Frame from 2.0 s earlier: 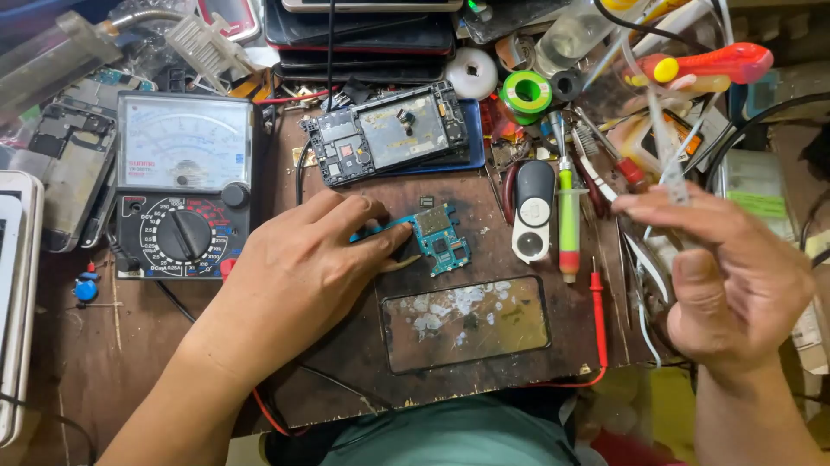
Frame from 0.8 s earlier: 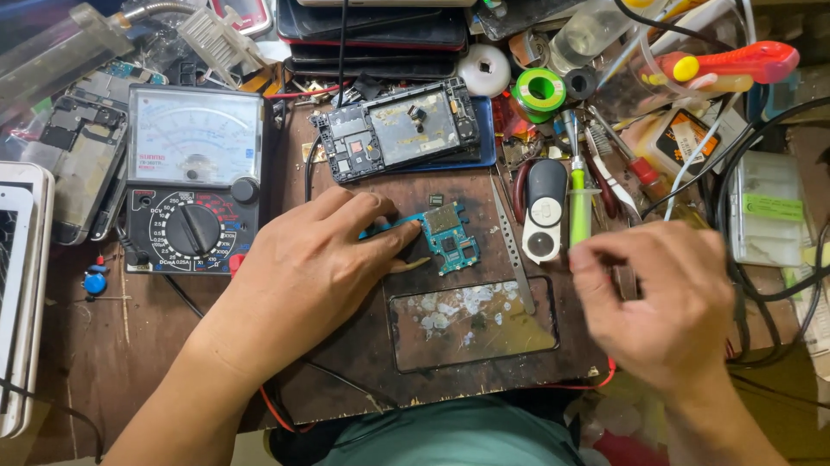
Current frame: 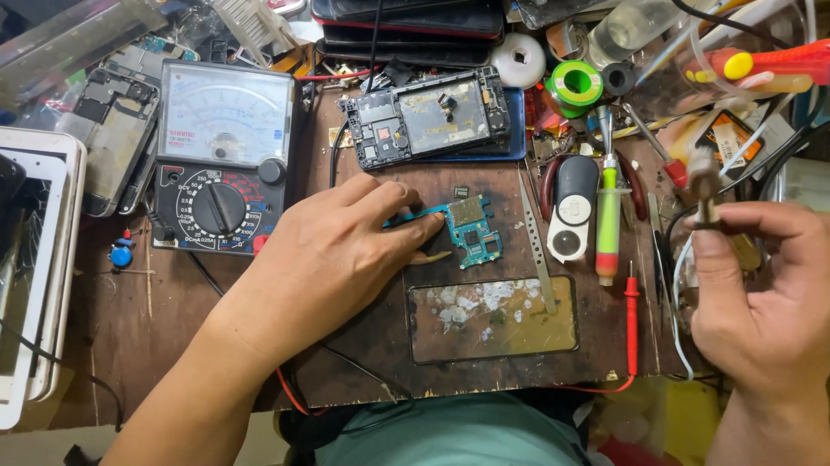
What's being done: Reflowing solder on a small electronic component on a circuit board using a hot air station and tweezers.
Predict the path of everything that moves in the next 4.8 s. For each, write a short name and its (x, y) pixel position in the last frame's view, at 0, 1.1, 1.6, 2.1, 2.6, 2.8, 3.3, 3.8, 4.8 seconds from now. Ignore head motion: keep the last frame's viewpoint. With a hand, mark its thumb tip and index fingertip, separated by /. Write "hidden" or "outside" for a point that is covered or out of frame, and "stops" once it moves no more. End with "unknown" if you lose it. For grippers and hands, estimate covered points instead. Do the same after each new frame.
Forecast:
toothbrush: (708, 214) (542, 249) (543, 250) (539, 248) (692, 213) (699, 215) (670, 210) (667, 202) (667, 202)
left hand: (423, 239)/(437, 222) (420, 233)/(448, 220) (414, 241)/(450, 219) (410, 235)/(450, 222) (371, 239)/(449, 219) (371, 234)/(449, 218) (398, 226)/(438, 222) (406, 231)/(420, 235) (418, 222)/(423, 231)
right hand: (701, 234)/(730, 215) (567, 259)/(557, 242) (561, 251)/(552, 242) (551, 252)/(550, 241) (703, 236)/(718, 199) (710, 238)/(718, 208) (678, 229)/(688, 209) (524, 283)/(537, 247) (497, 280)/(535, 266)

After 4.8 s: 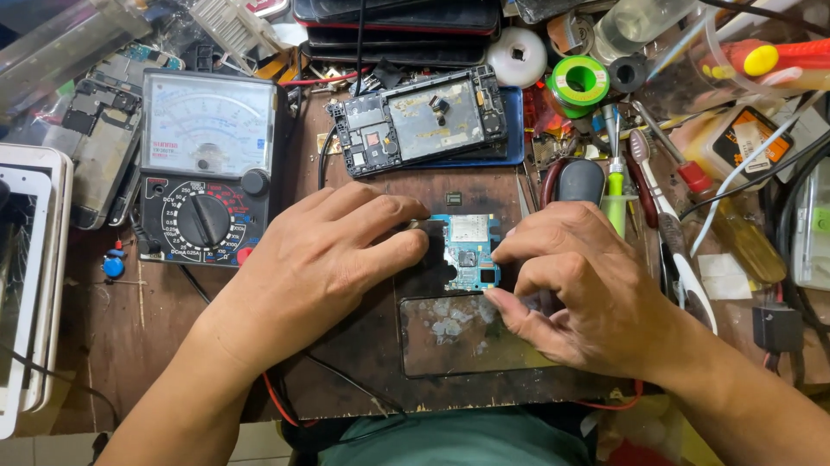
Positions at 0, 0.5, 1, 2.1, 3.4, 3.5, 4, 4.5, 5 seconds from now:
right hand: (490, 294)/(527, 282) (493, 292)/(532, 282) (490, 291)/(530, 281) (487, 281)/(516, 273) (486, 279)/(516, 274) (488, 279)/(517, 274) (490, 276)/(518, 270) (489, 271)/(515, 263) (488, 271)/(513, 262)

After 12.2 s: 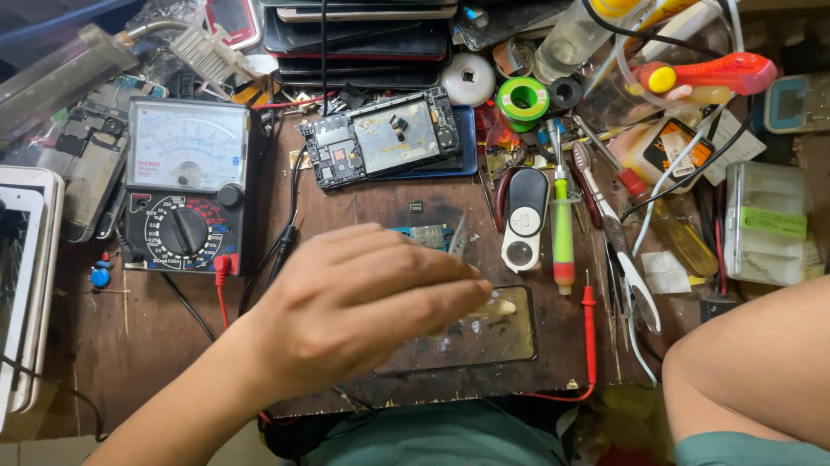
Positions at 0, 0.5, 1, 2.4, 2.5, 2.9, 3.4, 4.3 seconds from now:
metal tweezers: (458, 241) (300, 226) (325, 231) (332, 214) (330, 214) (312, 215) (303, 232) (284, 267)
black hot air gun: hidden hidden (568, 241) (556, 249) (562, 243) (665, 219) (707, 212) (638, 221)
left hand: (445, 311)/(481, 288) (304, 222)/(309, 214) (331, 233)/(335, 228) (329, 208)/(324, 202) (319, 206)/(315, 200) (306, 201)/(305, 197) (287, 215)/(294, 212) (292, 257)/(313, 261)

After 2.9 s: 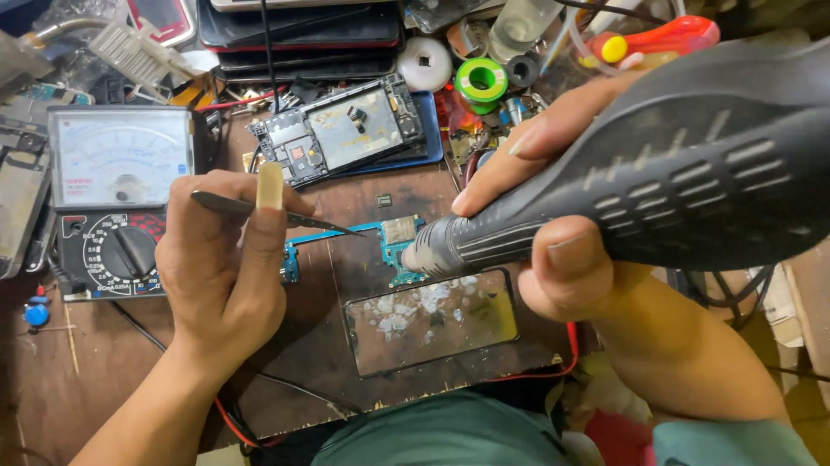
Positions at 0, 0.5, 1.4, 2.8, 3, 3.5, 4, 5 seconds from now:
metal tweezers: (275, 215) (266, 233) (250, 273) (344, 258) (344, 257) (346, 258) (348, 261) (336, 297)
black hot air gun: (642, 175) (679, 166) (612, 184) (567, 193) (566, 193) (589, 192) (568, 186) (571, 188)
left hand: (266, 200)/(265, 196) (246, 216)/(254, 213) (257, 262)/(282, 264) (328, 230)/(359, 222) (329, 229)/(361, 222) (332, 232)/(358, 225) (328, 231)/(353, 233) (343, 280)/(336, 281)
right hand: (552, 223)/(551, 129) (576, 207)/(605, 92) (592, 191)/(552, 153) (582, 198)/(548, 140) (579, 198)/(550, 136) (560, 226)/(617, 228) (589, 196)/(563, 123) (569, 206)/(558, 157)

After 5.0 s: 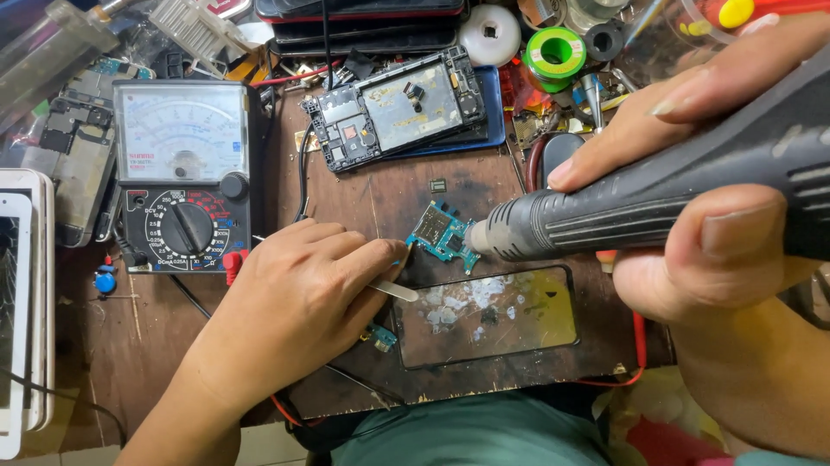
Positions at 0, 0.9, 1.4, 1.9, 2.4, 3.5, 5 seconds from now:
metal tweezers: (383, 286) (389, 269) (403, 283) (413, 287) (420, 300) hidden (394, 235)
black hot air gun: (681, 179) (672, 176) (664, 180) (663, 182) (662, 179) (784, 126) (680, 184)
left hand: (390, 268)/(383, 269) (398, 268)/(385, 261) (407, 280)/(384, 282) (405, 260)/(401, 271) (418, 267)/(396, 288) (299, 228)/(373, 197) (395, 204)/(413, 218)
right hand: (681, 201)/(662, 140) (716, 169)/(589, 177) (731, 182)/(627, 169) (739, 181)/(629, 172) (733, 179)/(613, 173) (717, 164)/(704, 74) (764, 179)/(665, 122)

